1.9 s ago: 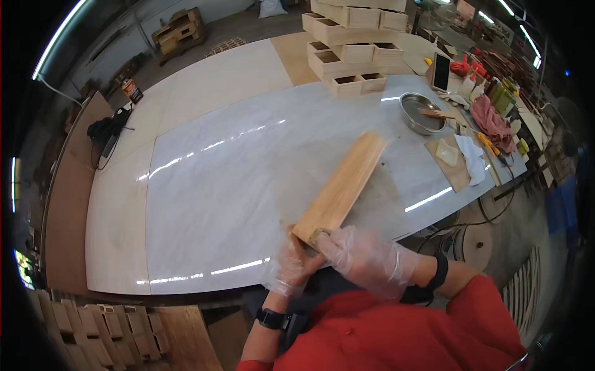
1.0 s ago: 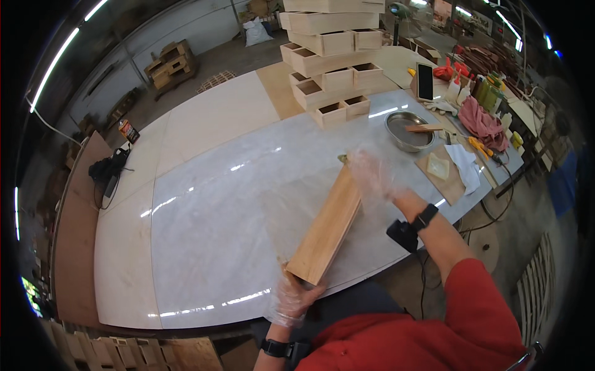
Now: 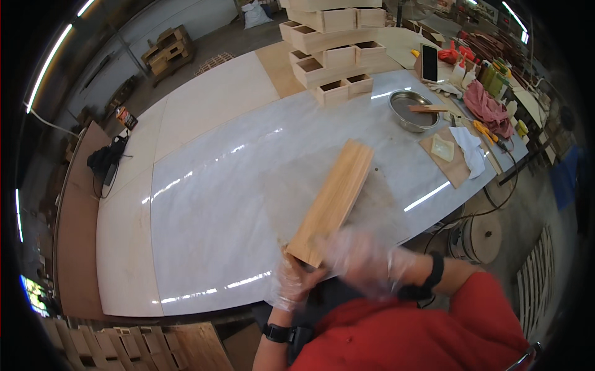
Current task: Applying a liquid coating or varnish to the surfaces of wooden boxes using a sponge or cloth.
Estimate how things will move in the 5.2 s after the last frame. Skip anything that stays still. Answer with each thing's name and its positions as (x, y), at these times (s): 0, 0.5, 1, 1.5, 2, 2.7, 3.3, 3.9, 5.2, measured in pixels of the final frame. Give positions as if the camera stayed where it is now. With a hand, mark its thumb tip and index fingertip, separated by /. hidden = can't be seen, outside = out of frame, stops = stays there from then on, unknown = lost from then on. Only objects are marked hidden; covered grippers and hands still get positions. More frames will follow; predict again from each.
long wooden box: (332, 202) (337, 191) (308, 215) (295, 189) (309, 146) (306, 148) (315, 148) (315, 158) (344, 150)
small greenish sponge applicator: (318, 241) (289, 254) (295, 228) (299, 185) (278, 185) (290, 197) (319, 191) (314, 116) (314, 195)
left hand: (326, 263)/(301, 239) (328, 265)/(313, 248) (321, 265)/(272, 218) (321, 223)/(273, 195) (337, 214)/(294, 185) (335, 198)/(286, 177) (337, 192)/(294, 173) (340, 202)/(300, 174) (348, 202)/(326, 169)
right hand: (330, 257)/(328, 251) (304, 277)/(290, 266) (329, 234)/(308, 214) (329, 200)/(324, 190) (324, 195)/(319, 187) (323, 210)/(317, 198) (345, 208)/(336, 188) (340, 133)/(337, 118) (350, 230)/(330, 206)

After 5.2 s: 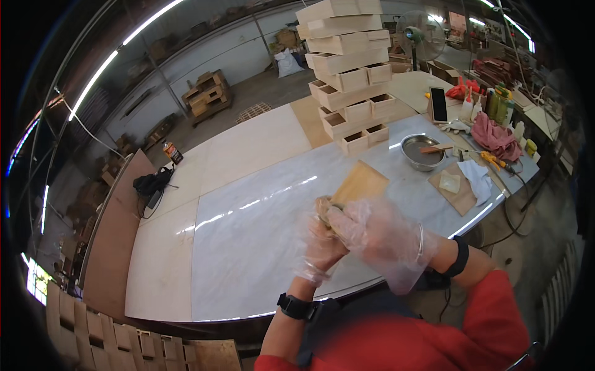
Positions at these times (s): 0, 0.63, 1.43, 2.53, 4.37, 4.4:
long wooden box: (358, 190) (326, 240) (316, 253) (335, 244) stops
small greenish sponge applicator: (326, 213) (375, 195) (424, 162) (347, 225) (370, 203) (360, 213)
left hand: (356, 225)/(338, 200) (371, 216)/(350, 201) (284, 303)/(255, 266) (325, 287)/(304, 270) (329, 284)/(309, 266) (329, 285)/(308, 266)
right hand: (352, 239)/(337, 221) (382, 203)/(379, 193) (429, 165)/(431, 165) (359, 233)/(352, 227) (382, 210)/(379, 206) (371, 223)/(366, 217)

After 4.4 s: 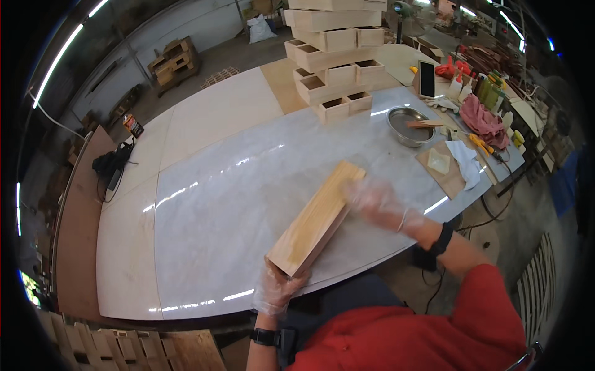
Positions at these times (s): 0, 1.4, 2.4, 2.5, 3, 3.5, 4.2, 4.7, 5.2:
long wooden box: (316, 219) (330, 205) (324, 212) (325, 211) (329, 209) (325, 215) (322, 214) stops
small greenish sponge applicator: (347, 189) (268, 259) (287, 267) (295, 251) (294, 261) (338, 198) (319, 244) (341, 158) (325, 212)
right hand: (359, 201)/(354, 195) (294, 262)/(284, 259) (313, 270)/(300, 266) (311, 259)/(297, 253) (308, 268)/(296, 262) (351, 209)/(338, 198) (340, 244)/(327, 236) (351, 166)/(344, 161) (341, 215)/(332, 206)

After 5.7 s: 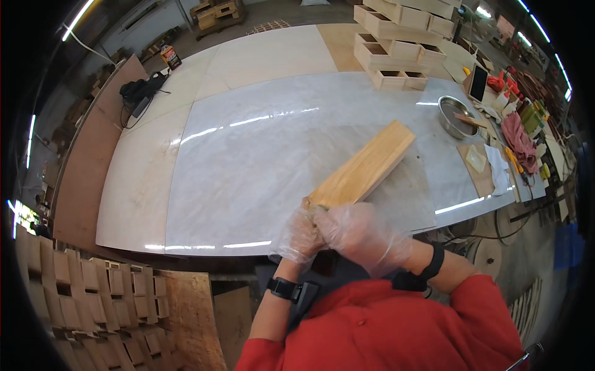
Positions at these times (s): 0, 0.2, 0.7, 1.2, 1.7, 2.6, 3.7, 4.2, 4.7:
long wooden box: (363, 170) (358, 175) (355, 171) (340, 165) (370, 136) (357, 142) (373, 129) (364, 135) (369, 148)
small greenish sponge applicator: (316, 211) (348, 170) (407, 143) (429, 147) (377, 151) (354, 142) (399, 132) (384, 138) (400, 121)
left hand: (337, 230)/(322, 207) (343, 221)/(321, 197) (344, 223)/(320, 191) (338, 213)/(303, 170) (383, 189)/(352, 149) (377, 190)/(357, 151) (389, 171)/(357, 137) (381, 178)/(352, 146) (383, 189)/(359, 149)
right hand: (332, 228)/(321, 210) (352, 185)/(348, 174) (409, 157)/(409, 149) (438, 161)/(429, 140) (401, 173)/(398, 160) (372, 161)/(362, 139) (407, 162)/(407, 139) (403, 157)/(396, 130) (412, 142)/(409, 118)

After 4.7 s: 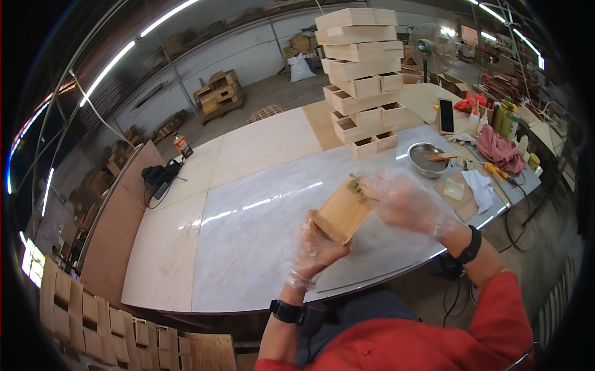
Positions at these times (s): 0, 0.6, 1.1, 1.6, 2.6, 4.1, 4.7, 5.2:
long wooden box: (345, 211) (350, 216) (337, 208) (318, 209) (356, 243) (360, 239) (357, 244) (361, 239)
small greenish sponge applicator: (356, 186) (351, 178) (344, 225) (392, 180) (435, 166) (336, 259) (381, 201) (352, 220)
left hand: (355, 239)/(332, 213) (355, 242)/(334, 218) (350, 238)/(328, 214) (331, 235)/(307, 215) (338, 301)/(329, 293) (345, 275)/(324, 249) (343, 274)/(325, 251) (344, 274)/(324, 246)
right hand: (369, 199)/(362, 182) (366, 192)/(358, 180) (362, 243)/(348, 226) (398, 191)/(397, 174) (437, 169)/(436, 163) (351, 261)/(349, 257) (384, 215)/(381, 210) (359, 234)/(355, 229)

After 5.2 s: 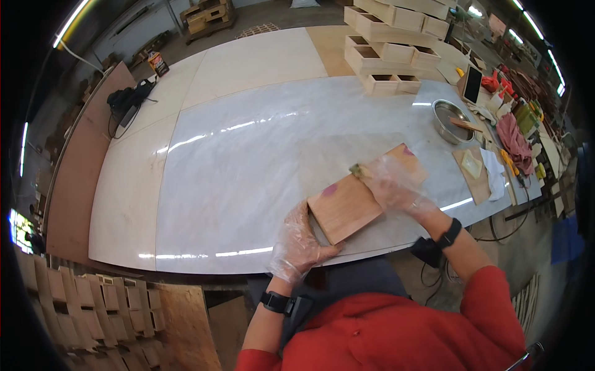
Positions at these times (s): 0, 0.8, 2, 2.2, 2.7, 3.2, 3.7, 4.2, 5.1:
long wooden box: (363, 195) (369, 194) (355, 194) (354, 194) (354, 193) (334, 175) (321, 168) (306, 160) (319, 178)
small greenish sponge applicator: (358, 171) (408, 178) (400, 158) (410, 177) (417, 174) (415, 200) (402, 203) (398, 207) (328, 209)
left hand: (341, 238)/(319, 199) (347, 238)/(322, 197) (339, 243)/(311, 202) (336, 244)/(307, 204) (336, 245)/(308, 203) (303, 223)/(286, 215) (259, 187)/(275, 220) (244, 202)/(245, 211) (306, 242)/(313, 231)
right hand: (364, 190)/(360, 182) (417, 196)/(415, 189) (404, 170)/(399, 157) (417, 186)/(414, 174) (418, 190)/(413, 180) (419, 214)/(415, 202) (406, 220)/(401, 207) (403, 217)/(402, 203) (340, 219)/(336, 213)

